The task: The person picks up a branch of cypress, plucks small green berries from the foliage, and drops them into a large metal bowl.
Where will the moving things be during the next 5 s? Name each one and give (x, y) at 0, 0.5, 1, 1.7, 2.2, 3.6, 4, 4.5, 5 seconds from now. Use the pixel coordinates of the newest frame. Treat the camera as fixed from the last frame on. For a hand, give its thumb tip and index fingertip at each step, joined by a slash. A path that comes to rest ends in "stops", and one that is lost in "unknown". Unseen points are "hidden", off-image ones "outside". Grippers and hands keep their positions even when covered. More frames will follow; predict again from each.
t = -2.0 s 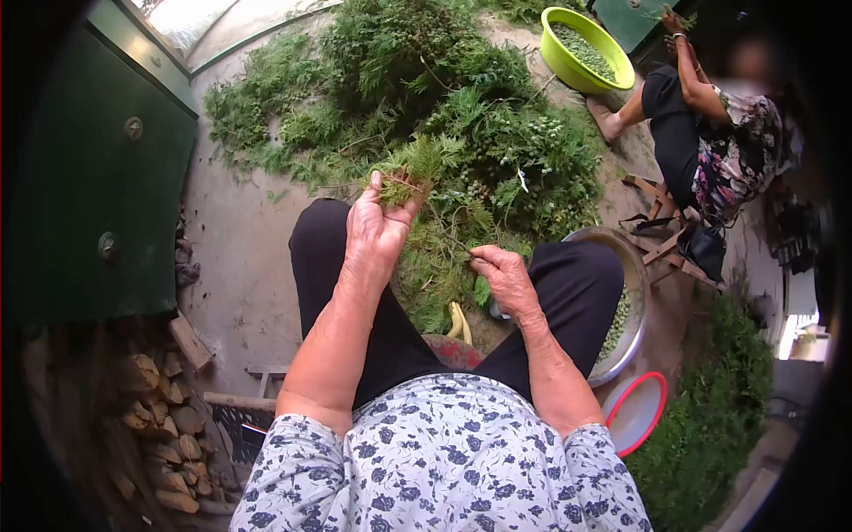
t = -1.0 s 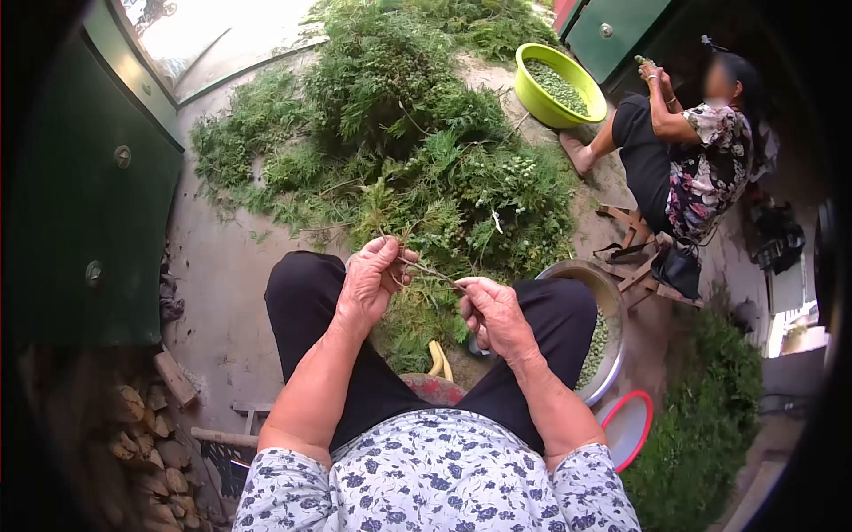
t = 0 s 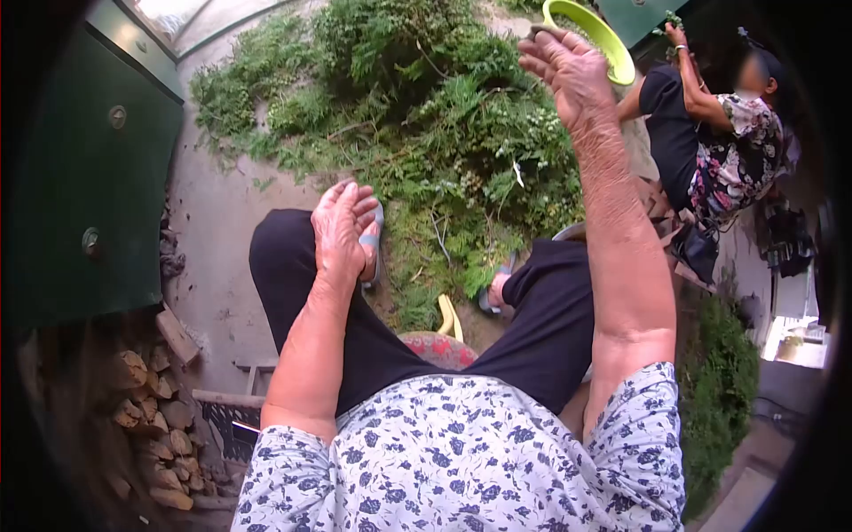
leafy cypress branch: (439, 237) (439, 237) (438, 224) (435, 198) (431, 234) (468, 252) (462, 266) (478, 270) (467, 254)
left hand: (351, 188)/(351, 185) (380, 175)/(380, 174) (387, 168)/(389, 170) (397, 170)/(396, 162) (416, 194)/(418, 175) (468, 238)/(457, 240) (468, 247)/(464, 245) (479, 242)/(473, 242) (443, 202)/(436, 211)
right hand: (540, 36)/(532, 29) (460, 262)/(459, 259) (436, 269)/(446, 259) (446, 254)/(443, 260) (447, 299)/(449, 297) (502, 229)/(504, 216) (473, 235)/(473, 226) (509, 230)/(498, 230) (637, 282)/(645, 270)

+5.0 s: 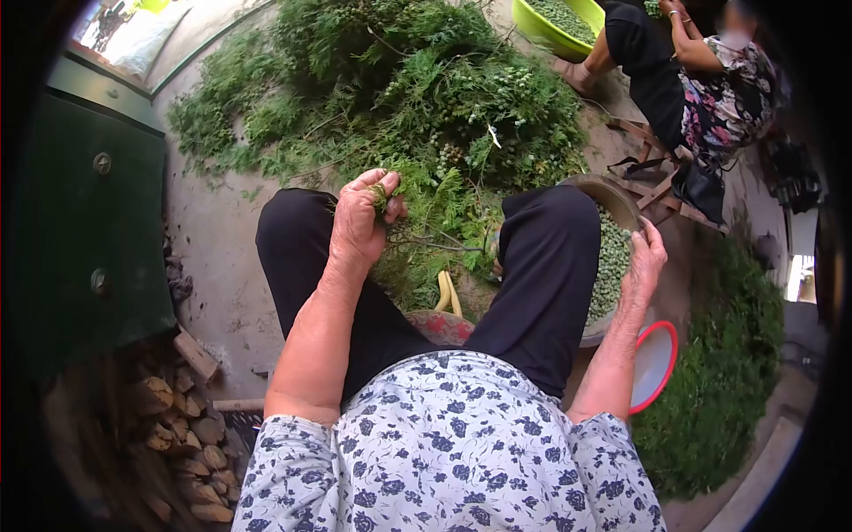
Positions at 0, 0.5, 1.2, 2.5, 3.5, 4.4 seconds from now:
leafy cypress branch: (419, 219) (422, 205) (427, 208) (423, 224) (417, 207) (410, 200)
left hand: (393, 172)/(388, 182) (397, 180)/(397, 188) (431, 206)/(422, 190) (430, 212)/(430, 205) (375, 179)/(373, 182) (348, 169)/(360, 169)
right hand: (636, 226)/(642, 213) (450, 208)/(447, 202) (424, 220)/(421, 215) (458, 188)/(451, 189) (616, 184)/(619, 170) (427, 203)/(422, 199)

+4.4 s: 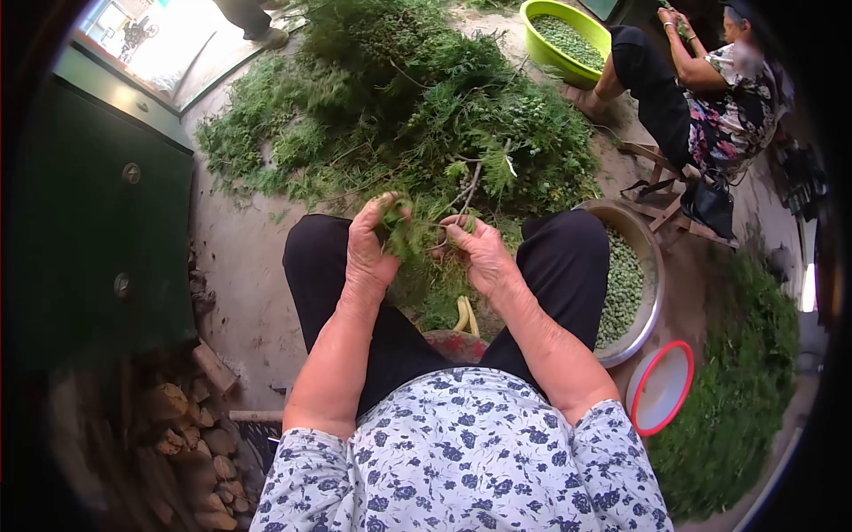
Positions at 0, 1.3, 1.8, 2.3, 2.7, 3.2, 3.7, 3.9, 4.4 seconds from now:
leafy cypress branch: (433, 223) (430, 216) (441, 221) (445, 234) (444, 238) (446, 238) (452, 257) (452, 255) (454, 249)
left hand: (377, 194)/(388, 194) (422, 216)/(414, 221) (433, 227)/(436, 211) (447, 226)/(446, 221) (451, 230)/(452, 228) (455, 229)/(457, 224) (453, 227)/(452, 219) (454, 227)/(453, 220) (445, 215)/(441, 212)
right hand: (448, 226)/(443, 223) (495, 215)/(495, 202) (485, 200)/(478, 191) (467, 221)/(460, 210) (462, 224)/(463, 215) (464, 217)/(466, 211) (467, 218)/(463, 216) (462, 222)/(463, 215) (498, 195)/(493, 194)

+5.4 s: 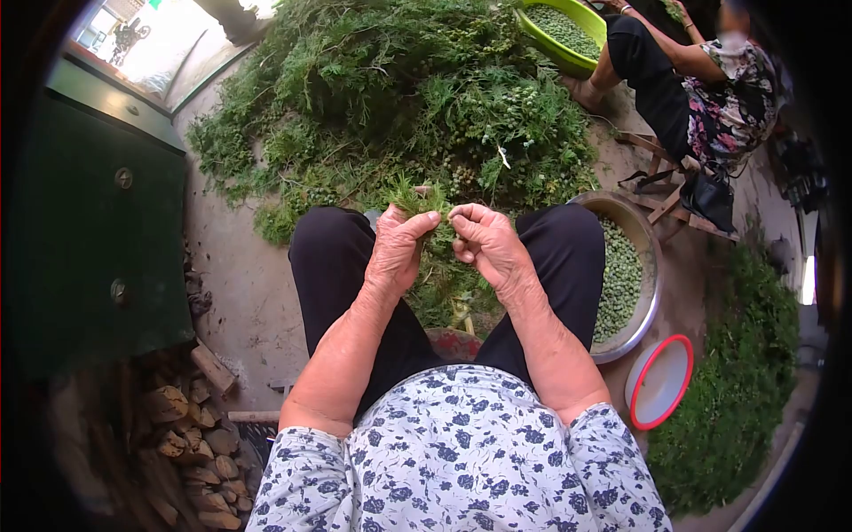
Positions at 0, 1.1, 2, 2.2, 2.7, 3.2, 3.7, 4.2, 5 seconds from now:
leafy cypress branch: (434, 239) (442, 218) (464, 256) (465, 256) stops
left hand: (437, 216)/(430, 193) (412, 186)/(401, 187) (477, 243)/(478, 228) (473, 241)/(477, 230) (478, 251)/(477, 246) (466, 239)/(463, 248) (469, 239)/(462, 250) (471, 241)/(459, 255) (463, 259)/(464, 249)
right hand: (455, 216)/(454, 217) (518, 235)/(518, 222) (493, 228)/(485, 220) (508, 223)/(500, 210) (487, 237)/(480, 231) (519, 208)/(517, 203) (497, 225)/(492, 218) (484, 238)/(481, 228) (482, 237)/(480, 226)

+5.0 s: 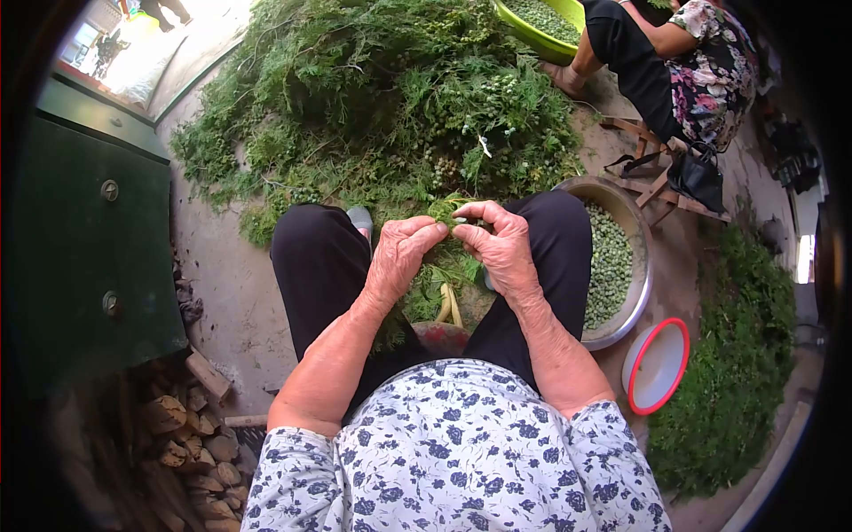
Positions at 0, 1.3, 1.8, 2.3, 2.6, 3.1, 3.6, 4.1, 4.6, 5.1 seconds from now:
leafy cypress branch: (443, 253) (375, 212) (461, 180) (449, 177) (455, 164) (435, 178) (409, 200) (410, 208) (406, 226) (390, 157)
left hand: (441, 249)/(442, 239) (317, 186)/(331, 186) (338, 182)/(354, 173) (422, 216)/(423, 212) (426, 214)/(421, 203) (428, 226)/(430, 219) (400, 206)/(400, 196) (366, 204)/(363, 199) (362, 208)/(359, 198) (339, 206)/(339, 196)
right hand: (458, 226)/(457, 215) (417, 248)/(414, 223) (460, 208)/(451, 201) (452, 198)/(439, 196) (464, 188)/(448, 187) (450, 198)/(434, 198) (450, 202)/(437, 198) (480, 207)/(493, 154) (458, 251)/(469, 249) (448, 147)/(449, 151)

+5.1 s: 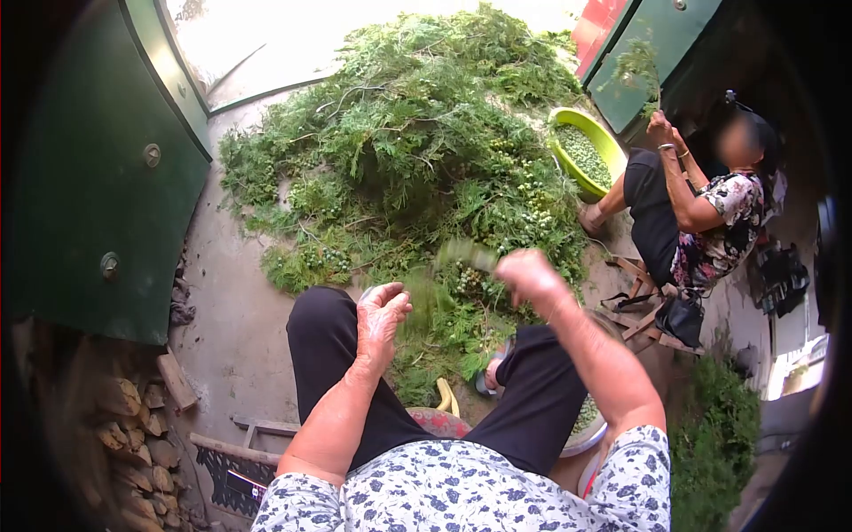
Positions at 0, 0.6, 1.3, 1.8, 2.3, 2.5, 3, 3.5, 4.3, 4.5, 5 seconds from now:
small cypress sprig with berries: hidden hidden hidden hidden hidden hidden hidden hidden (456, 180) (471, 176) (488, 179)
left hand: (404, 295)/(403, 286) (421, 293)/(418, 284) (414, 205)/(414, 201) (426, 198)/(424, 196) (436, 196)/(429, 194) (432, 201)/(424, 200) (429, 211)/(426, 211) (433, 205)/(434, 205) (463, 197)/(463, 192) (470, 193)/(474, 190) (490, 194)/(492, 195)
right hand: (502, 273)/(501, 276) (516, 249)/(512, 242) (490, 341)/(489, 339) (440, 355)/(440, 340) (421, 378)/(416, 366) (434, 339)/(441, 325) (413, 344)/(409, 338) (435, 322)/(442, 314) (471, 219)/(467, 208) (495, 196)/(500, 182) (491, 197)/(500, 181)

